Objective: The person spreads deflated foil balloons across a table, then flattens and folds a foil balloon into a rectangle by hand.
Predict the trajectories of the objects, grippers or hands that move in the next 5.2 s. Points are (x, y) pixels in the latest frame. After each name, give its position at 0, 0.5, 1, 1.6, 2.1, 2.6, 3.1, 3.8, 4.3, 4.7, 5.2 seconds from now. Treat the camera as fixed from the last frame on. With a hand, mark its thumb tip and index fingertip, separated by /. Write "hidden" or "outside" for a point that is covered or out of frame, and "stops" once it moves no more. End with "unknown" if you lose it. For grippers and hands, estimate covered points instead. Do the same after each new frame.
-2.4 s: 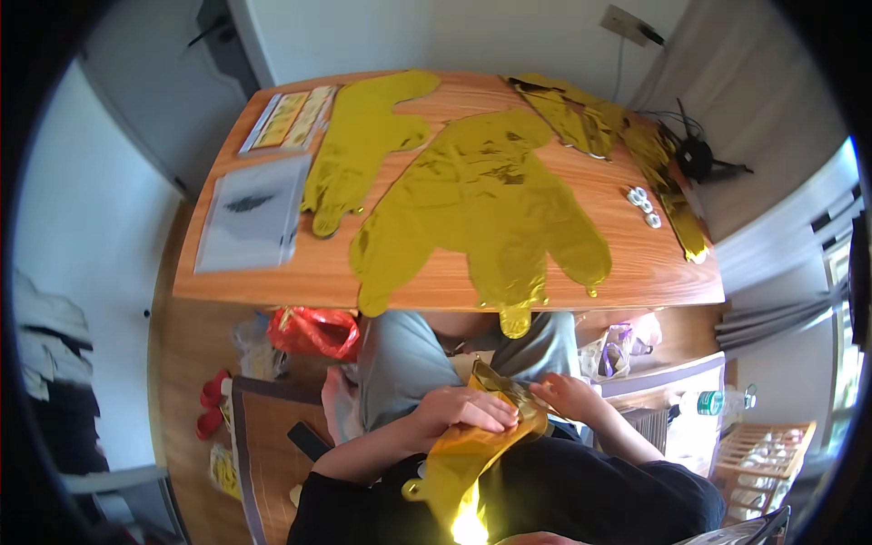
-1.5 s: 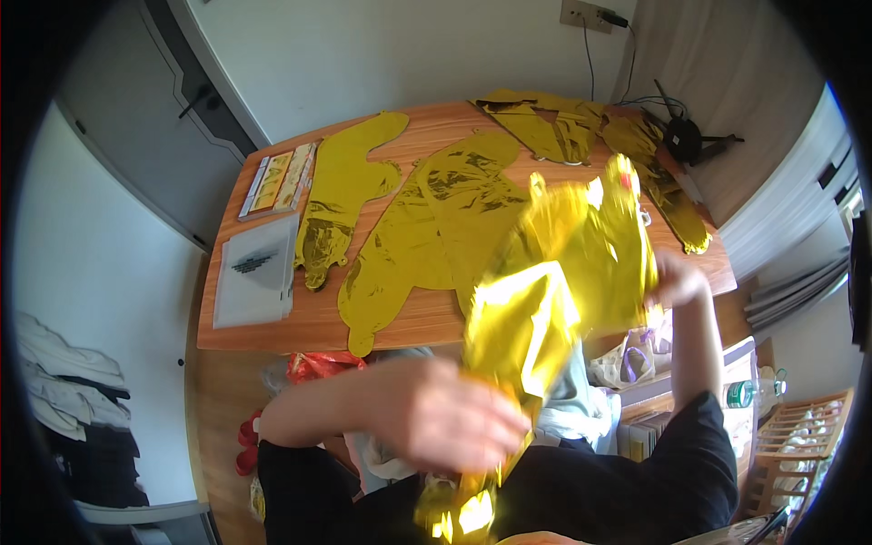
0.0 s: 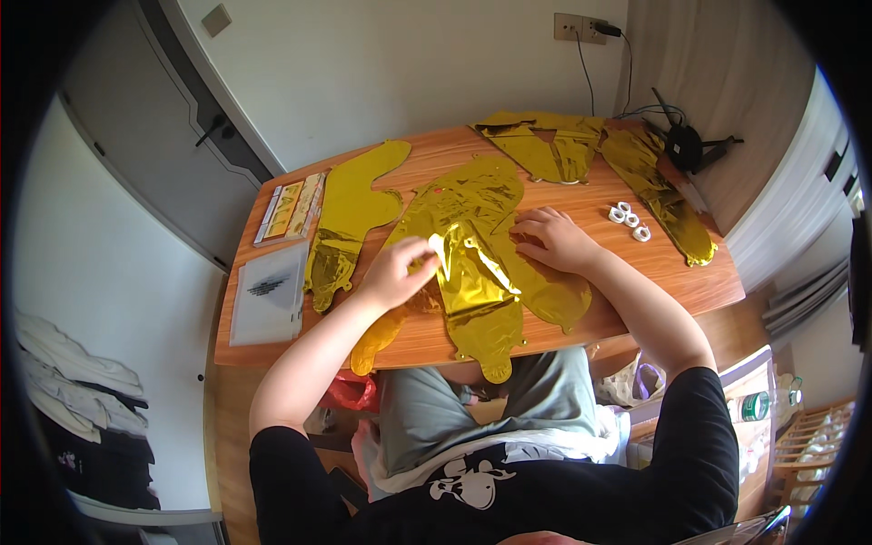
small gold foil balloon: (474, 259) (470, 244) (473, 230) (463, 245) (460, 247) (460, 244) (467, 246) (474, 256) (465, 274) stops
left hand: (440, 262)/(436, 257) (443, 242)/(441, 206) (442, 225)/(437, 190) (409, 282)/(401, 241) (405, 240)/(398, 215) (388, 221)/(395, 208) (453, 234)/(443, 215) (455, 239)/(466, 228) (496, 377)/(499, 340) (458, 263)/(443, 223) (447, 253)/(432, 212)

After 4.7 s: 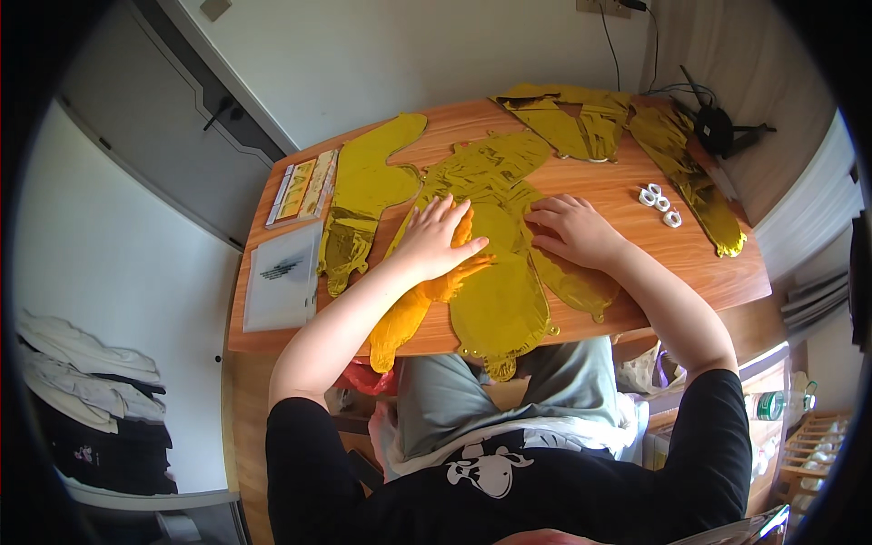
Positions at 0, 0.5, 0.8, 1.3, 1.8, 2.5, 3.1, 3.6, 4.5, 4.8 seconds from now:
left hand: (482, 243)/(465, 200) (471, 232)/(454, 188) (441, 231)/(429, 198) (446, 237)/(433, 198) (447, 242)/(435, 198) (426, 245)/(418, 201) (446, 249)/(438, 203) (438, 247)/(427, 199) unknown

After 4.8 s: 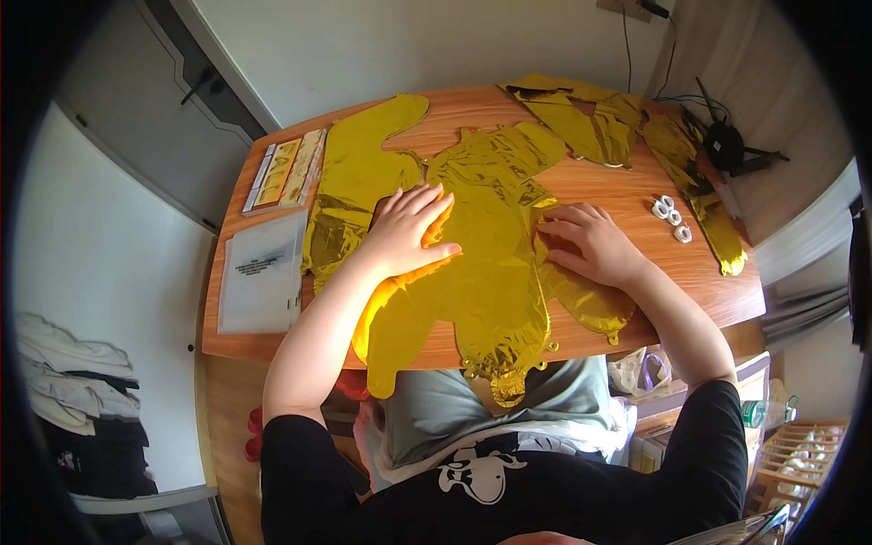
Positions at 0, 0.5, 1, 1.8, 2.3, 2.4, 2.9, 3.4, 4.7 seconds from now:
large multi-armed gold foil balloon: (433, 286) (549, 246) (541, 233) (524, 229) (523, 234) (529, 233) (526, 233) (524, 236) (555, 237)
right hand: (555, 256)/(546, 225) (553, 150)/(560, 128) (534, 144)/(557, 119) (476, 147)/(497, 109) (506, 143)/(499, 130) (504, 150)/(497, 134) (489, 155)/(490, 139) (480, 164)/(484, 136) (513, 139)/(523, 114)

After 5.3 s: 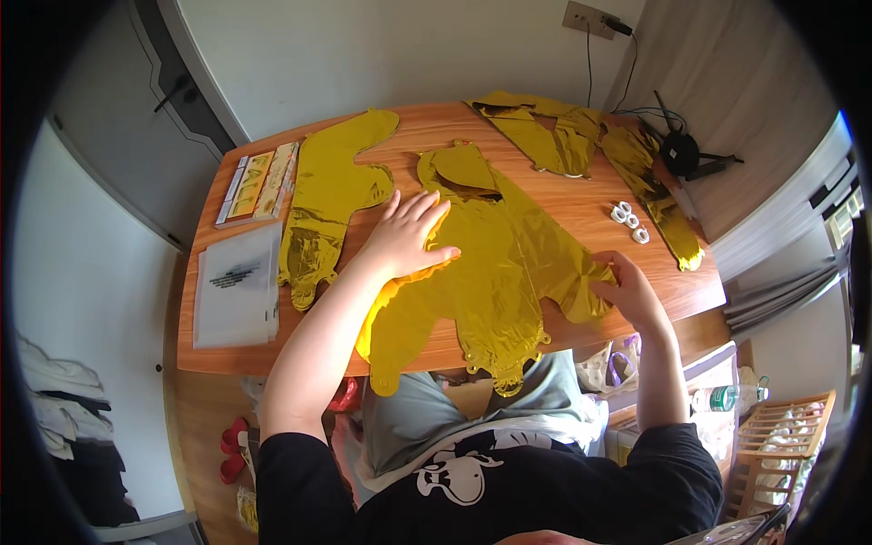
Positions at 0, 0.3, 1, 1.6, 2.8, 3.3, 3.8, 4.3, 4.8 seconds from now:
large multi-armed gold foil balloon: (531, 248) (516, 256) (474, 263) (474, 267) (465, 263) (463, 259) (466, 257) (473, 253) (485, 234)
left hand: (453, 252)/(443, 201) (453, 254)/(442, 201) (458, 254)/(443, 200) (459, 257)/(446, 204) (434, 218)/(426, 177) (468, 179)/(466, 169) (478, 170)/(466, 161) (475, 181)/(474, 166) (466, 141)/(467, 134)
right hand: (592, 285)/(594, 253) (556, 291)/(555, 233) (512, 234)/(508, 209) (493, 216)/(493, 197) unknown

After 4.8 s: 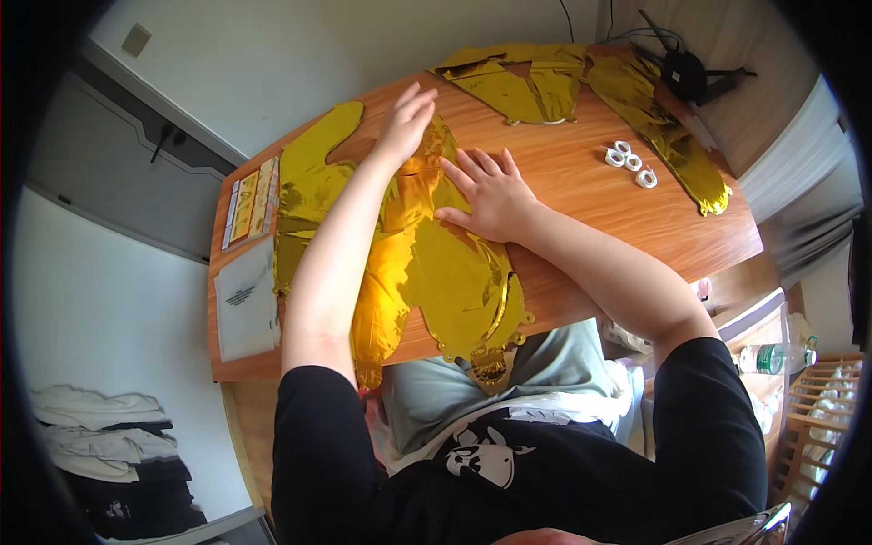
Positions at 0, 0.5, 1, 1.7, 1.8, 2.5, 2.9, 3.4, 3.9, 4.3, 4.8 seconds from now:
large multi-armed gold foil balloon: (433, 245) (433, 245) (433, 245) (463, 242) (467, 241) (465, 244) (458, 240) (457, 238) (455, 231) (455, 235) (452, 243)
left hand: (450, 110)/(453, 102) (500, 277)/(514, 258) (507, 296)/(525, 274) (454, 284)/(465, 265) (454, 274)/(463, 263) (438, 292)/(456, 290) (451, 311)/(466, 308) (448, 302)/(459, 296) (486, 307)/(484, 270) (466, 307)/(479, 292) (467, 331)/(484, 328)
right hand: (445, 213)/(453, 158) (475, 211)/(463, 159) (461, 209)/(465, 156) stops

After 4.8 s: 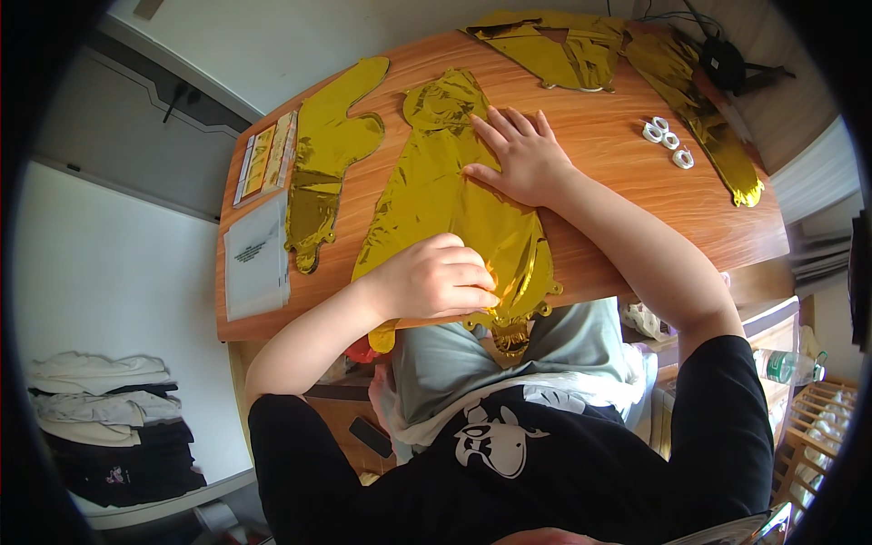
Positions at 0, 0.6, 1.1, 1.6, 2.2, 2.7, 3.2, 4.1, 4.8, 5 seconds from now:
large multi-armed gold foil balloon: (461, 207) (461, 199) (464, 196) (468, 207) (469, 213) (485, 220) (485, 220) (476, 199) (495, 203) (498, 203)
left hand: (475, 304)/(494, 302) (466, 277)/(479, 275) (494, 272)/(481, 233) (489, 277)/(462, 190) (491, 287)/(457, 178) (490, 315)/(476, 185) (333, 296)/(331, 323) (506, 307)/(490, 294) (475, 213)/(453, 151) (482, 217)/(455, 149)

